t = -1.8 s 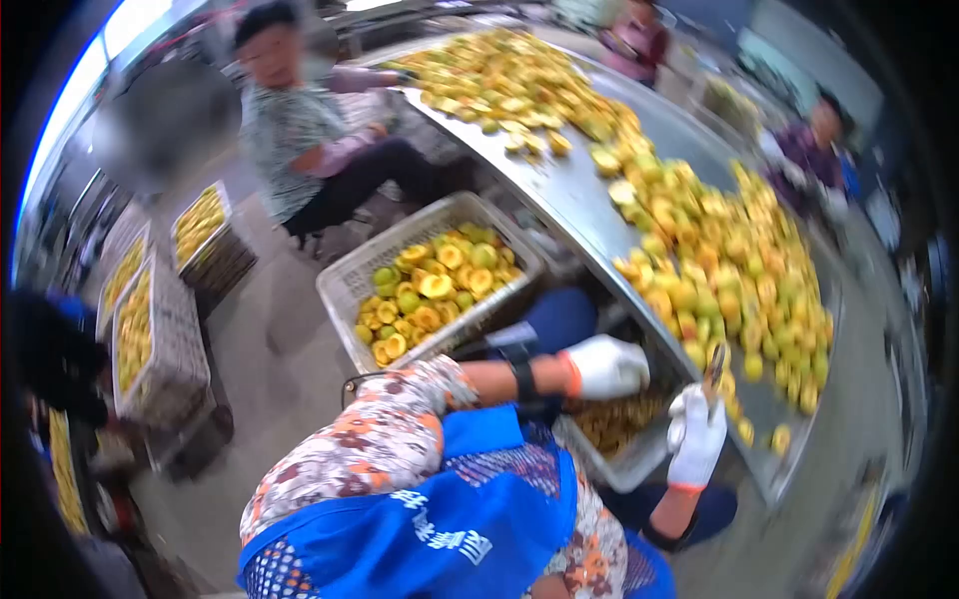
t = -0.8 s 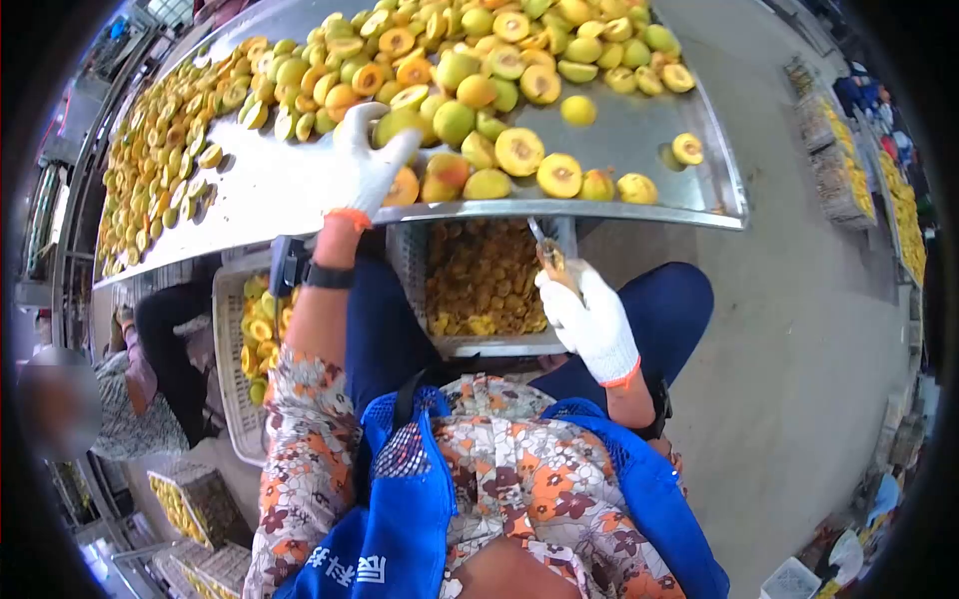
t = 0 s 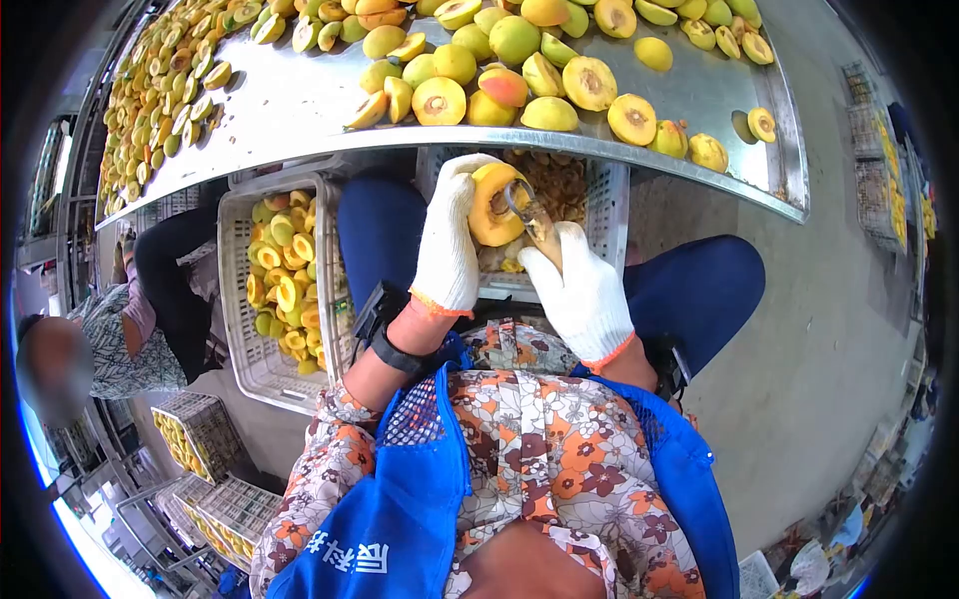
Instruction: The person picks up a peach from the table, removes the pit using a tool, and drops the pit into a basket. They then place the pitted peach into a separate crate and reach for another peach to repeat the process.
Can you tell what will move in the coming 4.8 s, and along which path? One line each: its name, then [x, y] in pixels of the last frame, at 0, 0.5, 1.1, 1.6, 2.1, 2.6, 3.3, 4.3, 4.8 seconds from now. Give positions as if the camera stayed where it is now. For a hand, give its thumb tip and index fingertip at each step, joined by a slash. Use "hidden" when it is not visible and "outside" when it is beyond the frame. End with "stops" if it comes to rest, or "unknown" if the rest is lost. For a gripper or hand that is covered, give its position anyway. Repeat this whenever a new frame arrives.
wooden-handled pitting tool: [535, 222] [520, 242] [533, 254] [520, 257] [506, 265] [488, 254] [479, 262] [480, 195] [483, 215]
yellow-green peach half: [496, 204] [499, 218] [511, 215] [510, 224] [498, 229] [491, 219] [309, 216] hidden hidden
orange peach half with leaf: [367, 111] [367, 111] [367, 111] [367, 111] [367, 111] [367, 111] [367, 111] [400, 136] [452, 189]
left hand: [462, 179]/[496, 163] [482, 190]/[508, 191] [510, 200]/[516, 184] [503, 205]/[514, 194] [486, 205]/[504, 205] [475, 196]/[496, 195] [275, 197]/[306, 183] [391, 136]/[373, 105] [415, 159]/[423, 150]
right hand: [528, 258]/[552, 237] [515, 277]/[534, 258] [519, 288]/[532, 273] [512, 295]/[520, 282] [504, 293]/[498, 297] [495, 269]/[486, 288] [488, 298]/[491, 310] [471, 246]/[487, 223] [477, 256]/[503, 235]

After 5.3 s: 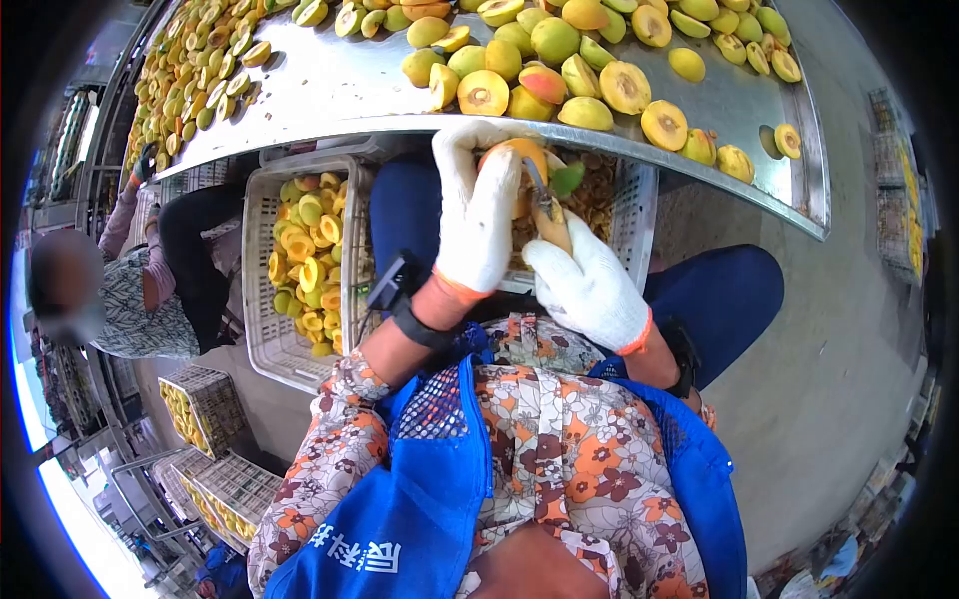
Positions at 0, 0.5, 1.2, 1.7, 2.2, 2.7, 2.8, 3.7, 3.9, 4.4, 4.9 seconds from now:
wooden-handled pitting tool: [547, 210] [541, 234] [527, 234] [526, 212] [581, 217] [555, 229] [562, 228] [540, 200] [536, 204] [542, 220] [544, 232]
orange peach half with leaf: [517, 171] [533, 178] [517, 174] [479, 159] [319, 201] hidden hidden hidden hidden hidden hidden
yellow peach half: [442, 85] [442, 85] [442, 85] [442, 85] [442, 85] [445, 85] [449, 87] [516, 171] [522, 169] [534, 178] [543, 189]
left hand: [498, 152]/[495, 134] [513, 160]/[533, 151] [466, 141]/[524, 137] [449, 135]/[516, 109] [318, 193]/[316, 171] [443, 87]/[450, 58] [449, 95]/[456, 72] [478, 133]/[499, 136] [490, 140]/[503, 137] [518, 144]/[543, 156] [512, 158]/[545, 158]
right hand: [524, 258]/[533, 233] [521, 270]/[533, 240] [534, 275]/[526, 288] [520, 254]/[545, 220] [572, 250]/[594, 236] [548, 259]/[568, 241] [554, 259]/[574, 240] [529, 238]/[556, 222] [526, 243]/[549, 225] [526, 252]/[543, 234] [537, 265]/[534, 275]

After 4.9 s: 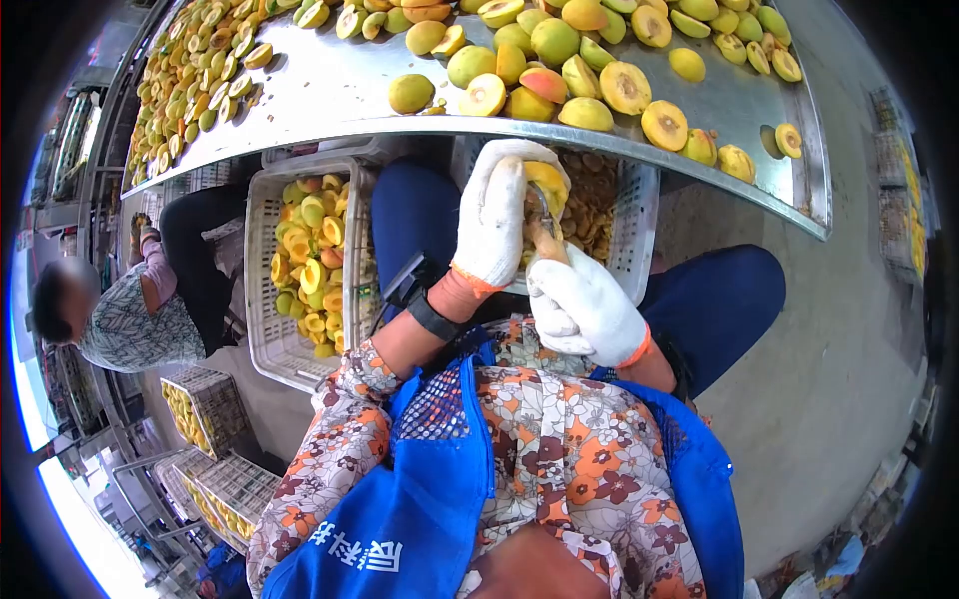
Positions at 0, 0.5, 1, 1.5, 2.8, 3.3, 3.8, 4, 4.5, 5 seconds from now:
wooden-handled pitting tool: [545, 234] [512, 243] [541, 245] [553, 219] [552, 237] [554, 240] [546, 229] [546, 232] [554, 256] [550, 230]
yellow peach half: [544, 190] [461, 180] hidden hidden hidden hidden hidden hidden hidden hidden
yellow-orange peach half: [482, 96] [482, 96] [482, 96] [479, 88] [544, 196] [545, 197] [531, 204] [531, 205] [546, 212] [531, 204]
left hand: [513, 160]/[547, 160] [404, 139]/[463, 143] [463, 104]/[439, 79] [491, 92]/[467, 70] [533, 163]/[551, 173] [535, 173]/[550, 179] [502, 178]/[522, 172] [510, 184]/[521, 170] [538, 186]/[550, 193] [510, 178]/[527, 173]
right hand: [539, 267]/[535, 277] [522, 279]/[519, 301] [539, 290]/[547, 278] [543, 258]/[562, 232] [534, 275]/[552, 255] [537, 272]/[547, 265] [540, 262]/[564, 242] [542, 266]/[562, 247] [536, 284]/[548, 272] [544, 261]/[566, 244]

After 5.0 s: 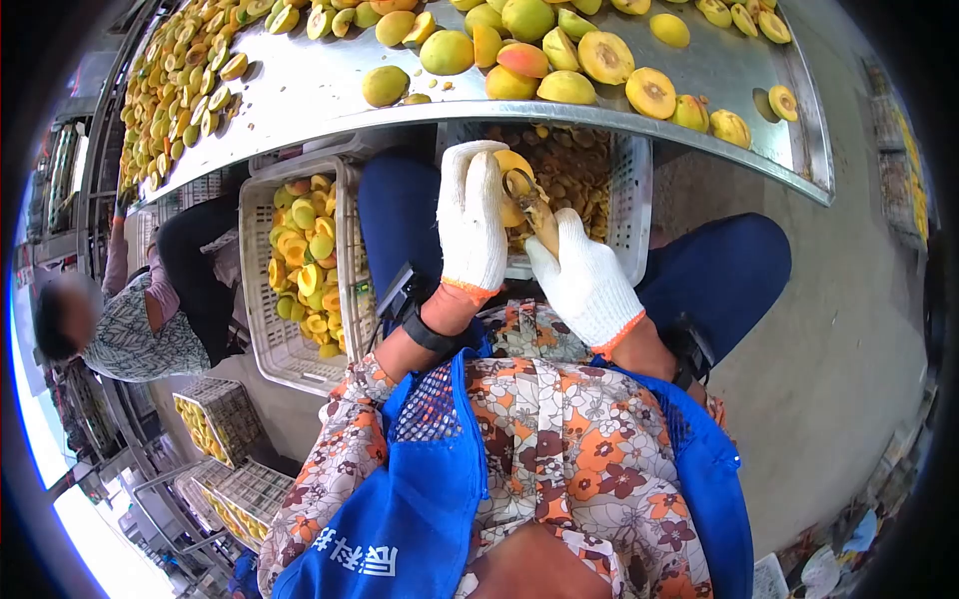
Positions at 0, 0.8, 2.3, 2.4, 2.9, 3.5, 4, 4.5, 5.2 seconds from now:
wooden-handled pitting tool: [536, 211] [548, 235] [519, 231] [528, 235] [530, 222] [537, 197] [539, 219] [545, 223] [530, 236]
yellow-orange peach half: [511, 186] [539, 184] [327, 196] hidden hidden hidden hidden hidden hidden
green-skinned peach half: [385, 85] [385, 85] [385, 85] [385, 85] [380, 65] [501, 176] [509, 189] [533, 177] [527, 189]
left hand: [485, 160]/[505, 154] [531, 162]/[542, 163] [317, 180]/[315, 171] [295, 187]/[279, 185] [396, 67]/[381, 52] [458, 127]/[505, 144] [491, 146]/[514, 160] [512, 154]/[533, 158] [505, 167]/[528, 167]
right hand: [532, 244]/[554, 224] [532, 262]/[537, 248] [518, 278]/[520, 296] [528, 272]/[530, 285] [524, 260]/[529, 260] [528, 231]/[554, 209] [532, 251]/[553, 227] [534, 258]/[528, 254] [531, 263]/[521, 273]

